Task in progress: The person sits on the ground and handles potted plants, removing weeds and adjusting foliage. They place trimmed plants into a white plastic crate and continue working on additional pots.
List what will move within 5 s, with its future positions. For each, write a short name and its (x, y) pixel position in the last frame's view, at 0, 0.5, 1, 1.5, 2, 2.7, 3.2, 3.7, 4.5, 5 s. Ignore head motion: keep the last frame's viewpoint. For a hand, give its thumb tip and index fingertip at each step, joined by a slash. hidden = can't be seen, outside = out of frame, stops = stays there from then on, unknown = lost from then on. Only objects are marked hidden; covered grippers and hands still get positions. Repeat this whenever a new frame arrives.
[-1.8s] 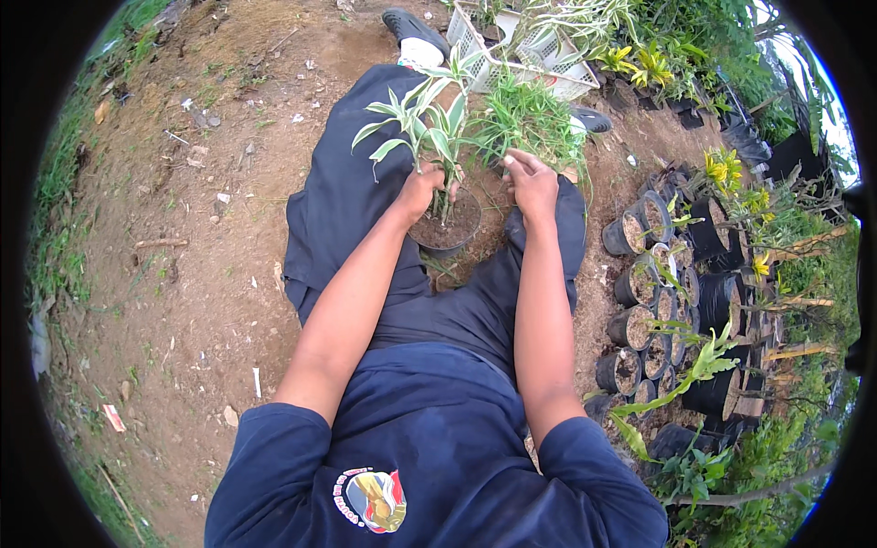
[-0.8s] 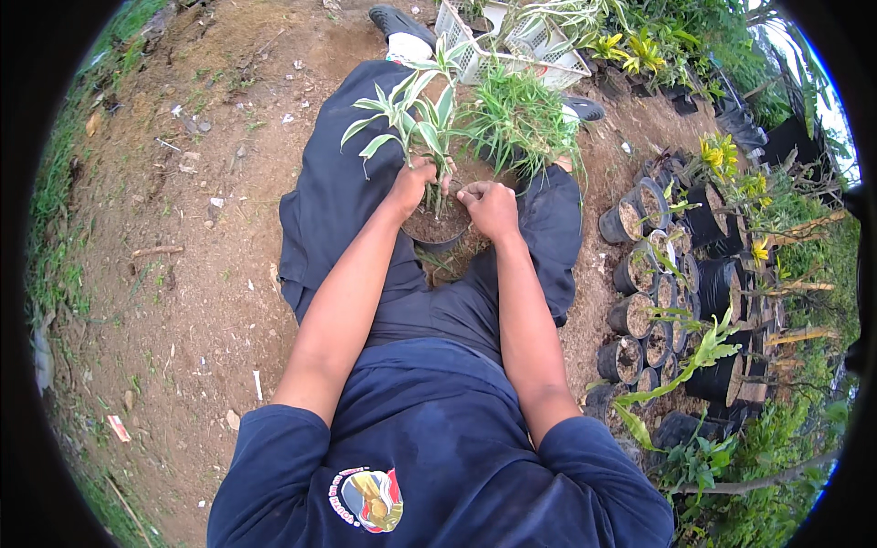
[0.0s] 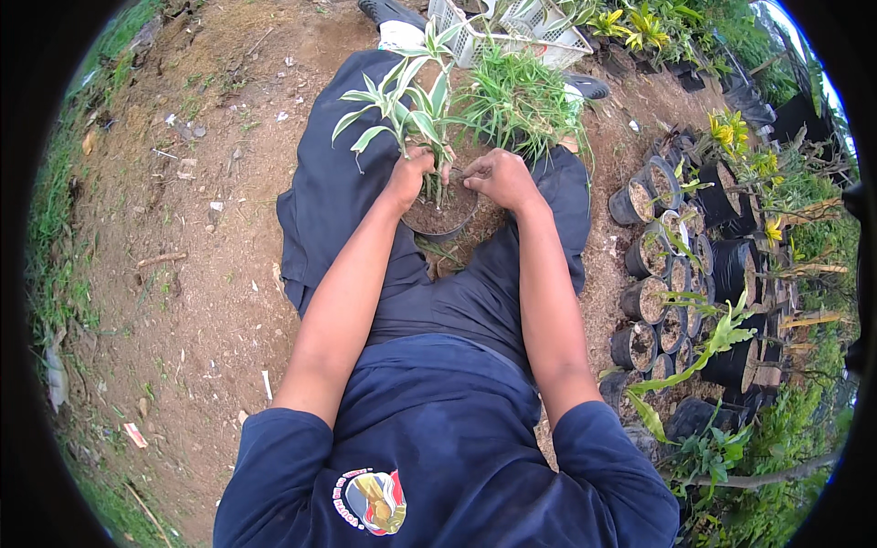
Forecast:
black pot with variegated dracaena: (438, 200) (437, 200) (436, 201) (437, 199) (437, 199) (437, 203) (436, 200) (450, 205) (457, 207) (452, 212)
left hand: (434, 159)/(453, 157) (431, 162)/(451, 158) (428, 162)/(450, 157) (428, 162)/(450, 156) (425, 162)/(447, 157) (430, 163)/(451, 164) (436, 157)/(449, 152) (446, 164)/(452, 142) (431, 182)/(433, 166) (425, 207)/(439, 188)
right hand: (469, 183)/(470, 173) (462, 190)/(464, 182) (450, 198)/(452, 187) (459, 185)/(464, 179) (488, 130)/(492, 118) (460, 179)/(462, 173) (519, 108)/(537, 92) (469, 184)/(474, 186) (472, 186)/(469, 181) (454, 215)/(463, 187)

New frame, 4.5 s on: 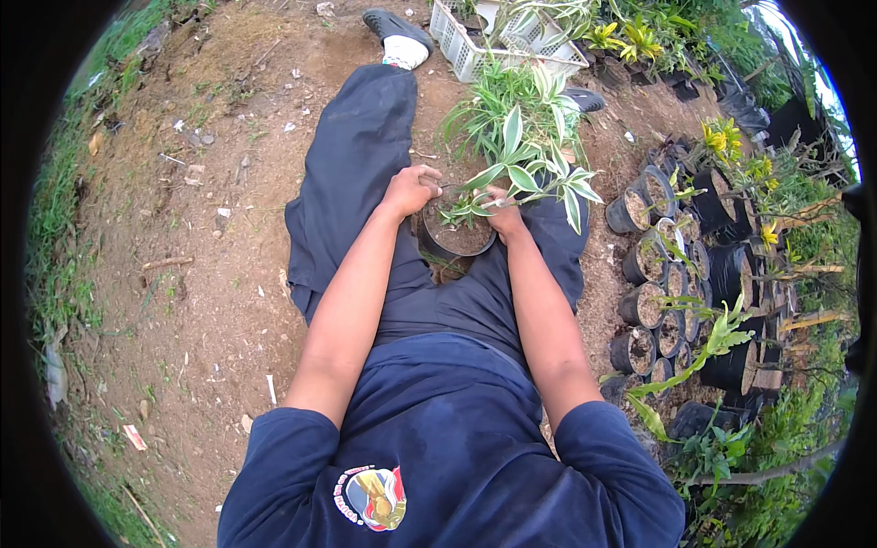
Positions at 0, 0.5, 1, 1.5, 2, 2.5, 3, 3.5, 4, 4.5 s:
left hand: (435, 192)/(436, 178) (429, 216)/(442, 198) (438, 208)/(439, 197) (446, 177)/(445, 171) (456, 181)/(453, 173) (438, 192)/(441, 179) (432, 207)/(437, 197) (431, 184)/(426, 176) (439, 204)/(446, 195) (438, 190)/(441, 183)
right hand: (474, 197)/(471, 192) (457, 223)/(466, 197) (450, 210)/(462, 190) (462, 214)/(458, 186) (485, 184)/(469, 180) (521, 202)/(522, 181) (498, 181)/(501, 175) (481, 202)/(479, 192) stops

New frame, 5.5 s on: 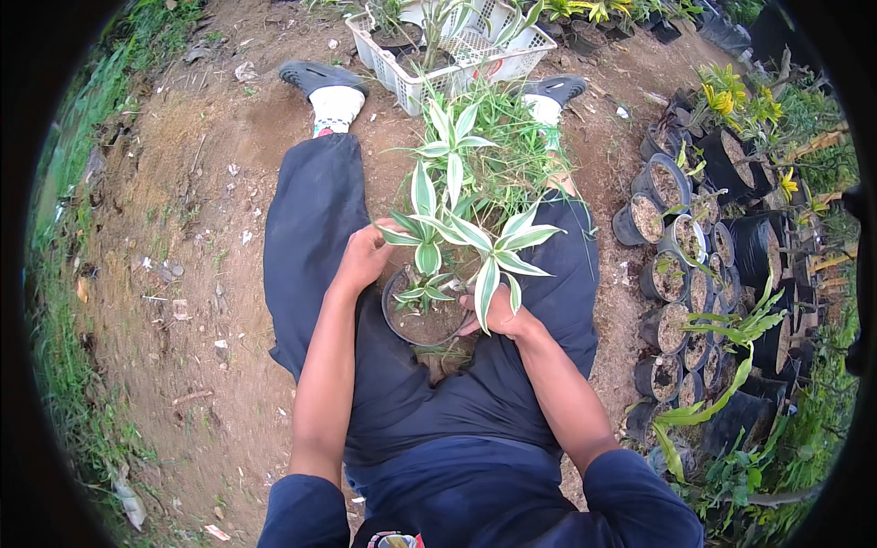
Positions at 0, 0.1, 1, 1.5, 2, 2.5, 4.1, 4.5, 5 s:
black pot with variegated dracaena: (428, 296) (428, 295) (566, 231) (553, 243) (585, 169) (497, 33) (465, 69) stops
pot overgrown with grass: (496, 158) (496, 158) (496, 158) (496, 158) (496, 158) (496, 158) (477, 159) (513, 189) (660, 256)
white plastic crate: (449, 48) (449, 48) (452, 44) (443, 53) (434, 67) (420, 70) (432, 80) stops
left hand: (400, 211)/(404, 204) (402, 244)/(408, 236) (412, 89)/(416, 81) (398, 122)/(401, 108) (407, 149)/(405, 136) (420, 142)/(418, 130) (445, 181)/(435, 177) (486, 209)/(462, 185) (499, 190)/(497, 183)
right hand: (460, 304)/(456, 295) (461, 294)/(460, 298) (592, 264)/(578, 264) (579, 276)/(565, 272) (613, 205)/(598, 204) (528, 33)/(526, 39) (495, 206)/(509, 196) (546, 238)/(546, 220) (678, 328)/(675, 323)

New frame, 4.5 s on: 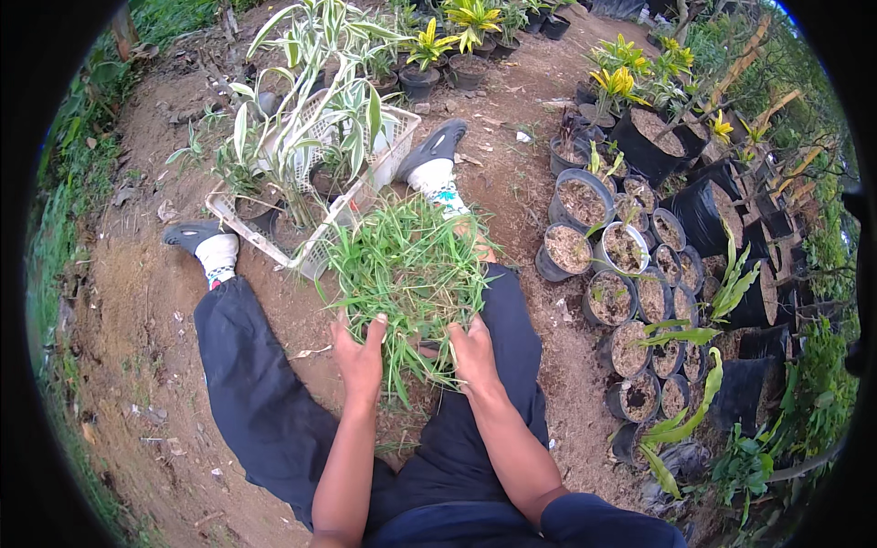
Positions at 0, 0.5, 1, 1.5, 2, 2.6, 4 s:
pot overgrown with grass: (408, 281) (581, 294) (568, 334) (553, 344) (553, 344) (553, 344) hidden
white plastic crate: (315, 181) (315, 181) (315, 181) (315, 181) (315, 181) (311, 191) (326, 197)
left hand: (378, 320)/(353, 299) (379, 302)/(380, 291) (394, 332)/(401, 319) (300, 371)/(307, 351) (268, 371)/(269, 351) (247, 227)/(219, 220) (233, 198)/(218, 194)
right hand: (447, 325)/(447, 303) (621, 365)/(617, 359) (590, 381)/(591, 369) (614, 401)/(633, 359) (480, 220)/(495, 179) (403, 168)/(425, 151) (392, 148)/(407, 153)

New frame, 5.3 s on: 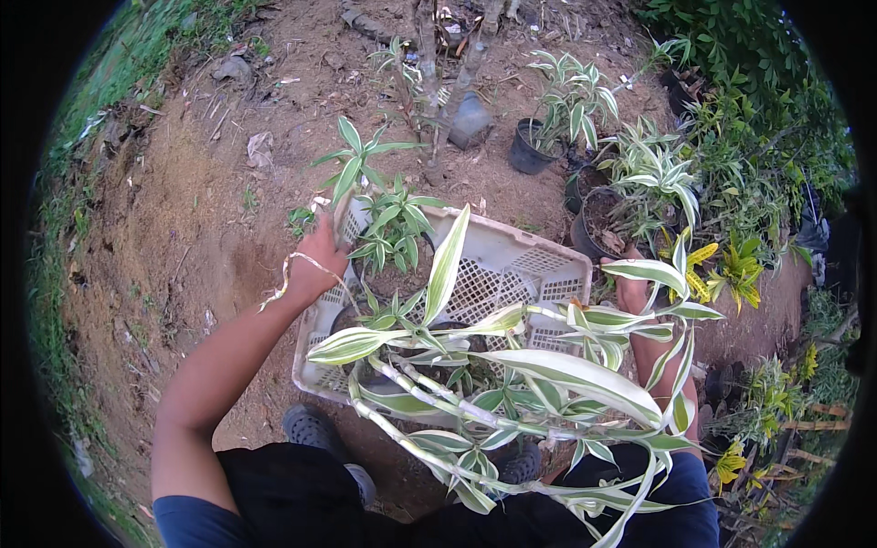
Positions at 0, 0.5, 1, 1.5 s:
black pot with short striped plant: (610, 219) (513, 245) (506, 267) (484, 270)
left hand: (343, 246)/(329, 223) (346, 244)/(334, 212) (341, 244)/(332, 204) (340, 237)/(327, 201)
right hand: (619, 250)/(615, 255) (562, 252)/(550, 255) (539, 280)/(543, 269) (553, 271)/(560, 255)

